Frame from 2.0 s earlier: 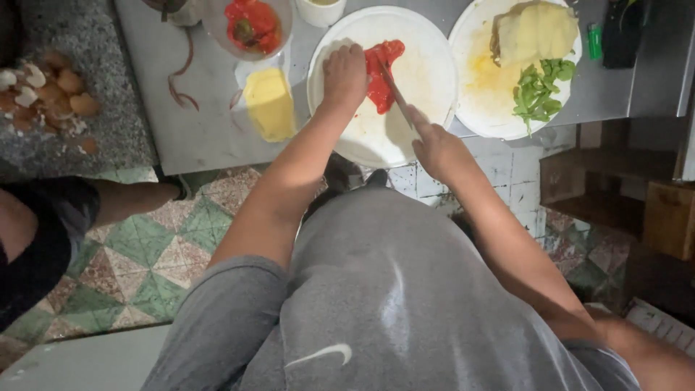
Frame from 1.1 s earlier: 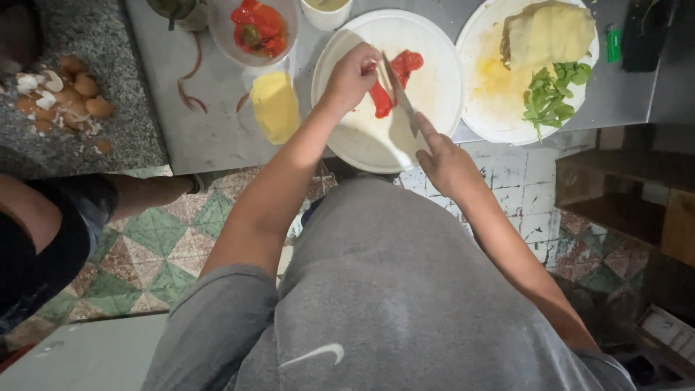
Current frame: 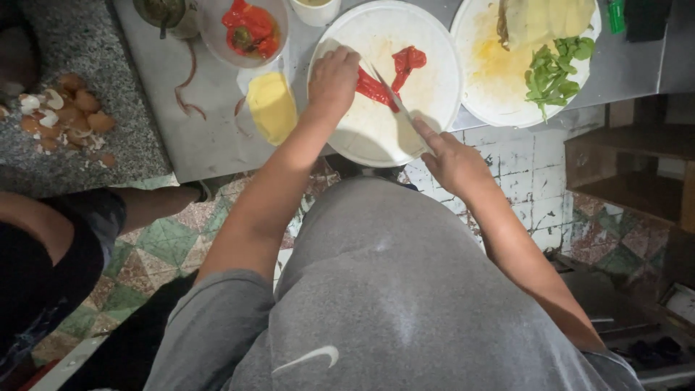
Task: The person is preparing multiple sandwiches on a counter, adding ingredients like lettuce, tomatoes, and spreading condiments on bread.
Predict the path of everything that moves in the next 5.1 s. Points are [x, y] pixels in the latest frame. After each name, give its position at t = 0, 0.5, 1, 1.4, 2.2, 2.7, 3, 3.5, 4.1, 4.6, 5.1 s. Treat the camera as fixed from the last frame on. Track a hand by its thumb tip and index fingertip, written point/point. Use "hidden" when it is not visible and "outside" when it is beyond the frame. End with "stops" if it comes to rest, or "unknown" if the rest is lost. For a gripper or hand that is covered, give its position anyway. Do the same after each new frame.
white-handled kitchen knife: [403, 110] [404, 112] [425, 117] [446, 132] [410, 146] [414, 142] [415, 139] [392, 112] [371, 98] stops
long red pepper strip: [374, 89] [375, 90] [378, 92] [380, 92] [381, 94] [374, 98] [365, 97] [360, 102] [404, 109] [522, 39] [564, 16]
left hand: [348, 73]/[355, 62] [358, 85]/[355, 79] [347, 85]/[355, 77] [344, 81]/[364, 65] [348, 81]/[355, 82] [352, 91]/[360, 96] [353, 98]/[347, 100] [351, 100]/[339, 99] [412, 116]/[414, 102] [466, 71]/[469, 67] [549, 29]/[537, 41]
right hand: [424, 155]/[414, 117] [426, 137]/[405, 108] [457, 143]/[432, 118] [483, 160]/[459, 138] [445, 187]/[415, 147] [432, 181]/[424, 143] [436, 177]/[428, 143] [418, 151]/[405, 120] [415, 113]/[409, 100] [539, 31]/[532, 31] [582, 4]/[576, 2]

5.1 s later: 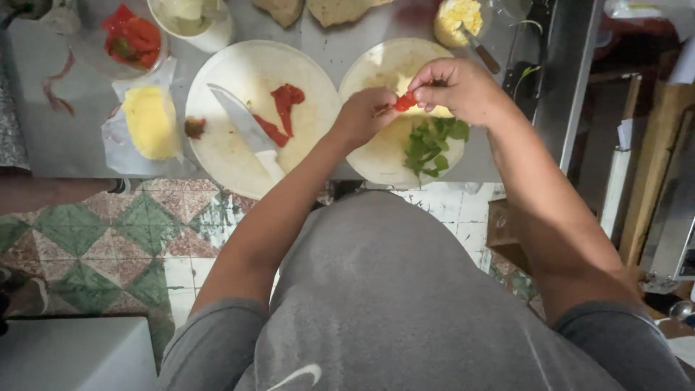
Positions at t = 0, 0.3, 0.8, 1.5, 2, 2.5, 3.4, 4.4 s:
white-handled kitchen knife: [251, 133] [251, 133] [251, 133] [251, 133] [251, 133] [251, 133] [251, 133] [303, 119]
long red pepper strip: [406, 101] [448, 86] [416, 98] stops
wide roasted red pepper piece: [287, 100] [287, 100] [287, 100] [287, 100] [287, 100] [288, 96] [280, 107] [254, 86]
left hand: [398, 108]/[388, 117] [396, 107]/[397, 107] [394, 92]/[396, 94] [394, 109]/[388, 89] [304, 115]/[310, 103] [273, 105]/[275, 103] [249, 107]/[257, 112] [260, 137]/[263, 131]
right hand: [415, 95]/[411, 92] [450, 85]/[448, 82] [422, 81]/[412, 63] [408, 80]/[405, 79] [429, 75]/[413, 57] [372, 141]/[364, 132] [282, 101]/[283, 94] [313, 162]/[309, 138]

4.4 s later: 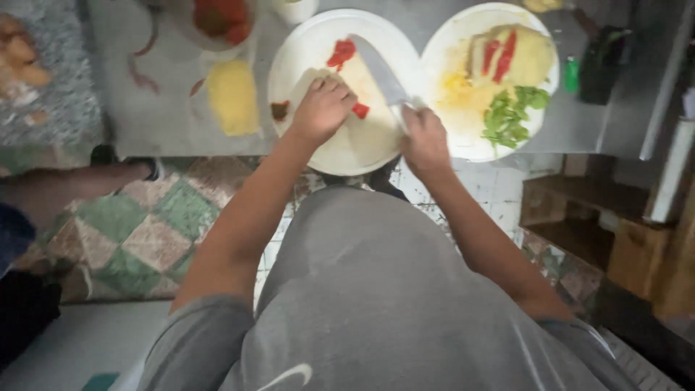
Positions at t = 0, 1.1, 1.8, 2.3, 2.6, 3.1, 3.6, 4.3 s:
white-handled kitchen knife: [392, 88] [381, 64] stops
tapered red pepper strip: [358, 110] [501, 66] [536, 51] stops
thin red pepper strip: hidden [462, 99] [510, 84] [601, 49] [588, 47] [581, 53] [575, 45] [597, 42]
left hand: [348, 108]/[350, 101] [454, 83]/[456, 79] [487, 94]/[487, 74] [561, 55]/[588, 54] [532, 42]/[544, 49] [535, 37]/[542, 43] [513, 47]/[515, 49] [559, 63]/[547, 64]
right hand: [405, 132]/[404, 106] [507, 75]/[513, 74] [542, 71]/[549, 54] [566, 62]/[571, 62] [568, 58]/[568, 53] [574, 69]/[571, 70] [559, 79]/[555, 59] [566, 80]/[565, 58]

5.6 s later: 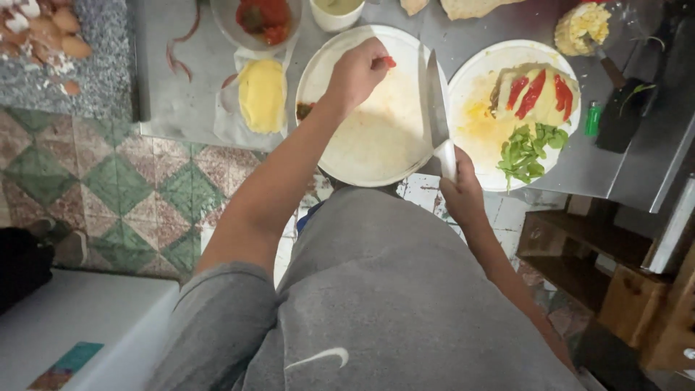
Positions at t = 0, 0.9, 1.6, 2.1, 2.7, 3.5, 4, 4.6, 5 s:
white-handled kitchen knife: [439, 117] [426, 127] [375, 125] [371, 120] [406, 141] [402, 140] [402, 131] [379, 119] [378, 126]
wide roasted red pepper piece: [387, 62] [388, 82] [384, 86] [384, 86] [390, 81] [383, 57] [369, 82] [371, 92] [370, 93]
left hand: [378, 63]/[384, 68] [374, 95]/[370, 90] [253, 37]/[265, 41] [248, 23]/[245, 26] [374, 100]/[371, 84] [374, 56]/[370, 63] [358, 114]/[359, 111] [364, 115]/[368, 91] [363, 115]/[364, 91]
right hand: [447, 183]/[449, 146] [433, 192]/[439, 153] [408, 167]/[401, 139] [410, 166]/[408, 140] [426, 197]/[426, 164] [419, 194]/[422, 164] [416, 191]/[422, 155] [388, 175]/[392, 142] [387, 179]/[387, 142]

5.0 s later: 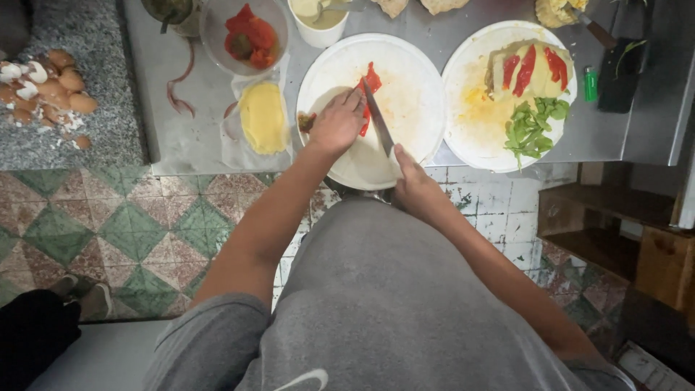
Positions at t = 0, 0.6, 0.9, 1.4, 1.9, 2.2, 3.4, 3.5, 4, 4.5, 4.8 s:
white-handled kitchen knife: [382, 130] [395, 114] [397, 132] [398, 126] [420, 118] stops
wide roasted red pepper piece: [367, 101] [360, 100] [353, 90] [328, 79] stops
small red pepper slice: [374, 78] [374, 78] [374, 78] [382, 82] [416, 81] [484, 86] [555, 83] [557, 82] stops
left hand: [364, 123]/[361, 100] [359, 124]/[359, 110] [350, 94]/[342, 92] [378, 78]/[379, 73] [408, 83]/[413, 74] [478, 87]/[482, 80] [546, 79]/[558, 71] [550, 79]/[563, 68] [561, 56]/[580, 56] [544, 66]/[556, 60] [522, 86]/[542, 65]
right hand: [400, 180]/[394, 144] [410, 169]/[408, 130] [428, 186]/[417, 153] [425, 172]/[422, 145] [479, 192]/[479, 170] [508, 188]/[506, 170] [572, 189]/[566, 174] [570, 189]/[565, 173] [581, 144]/[583, 121] [545, 112]/[553, 83] [554, 115]/[555, 89]

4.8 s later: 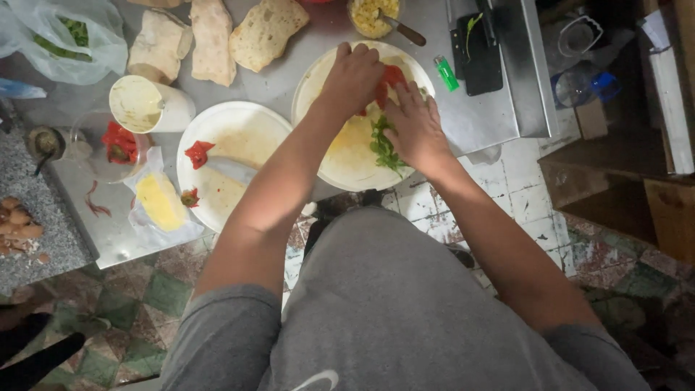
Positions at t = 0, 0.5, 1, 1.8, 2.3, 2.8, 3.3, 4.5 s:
bunch of green leaves: [386, 142] [386, 142] [386, 142] [386, 142] [395, 136] [366, 85] [379, 84] [361, 87]
left hand: [366, 104]/[372, 81] [367, 78]/[374, 84] [377, 77]/[378, 78] [363, 106]/[370, 109] [385, 148]/[388, 141] [339, 102]/[346, 85] [351, 101]/[361, 82] [327, 67]/[332, 69]
right hand: [390, 129]/[385, 103] [440, 175]/[438, 152] [438, 179]/[435, 159] [422, 171]/[427, 144] [398, 148]/[398, 144] [391, 85]/[380, 63] [437, 100]/[431, 87] [398, 79]/[394, 76]

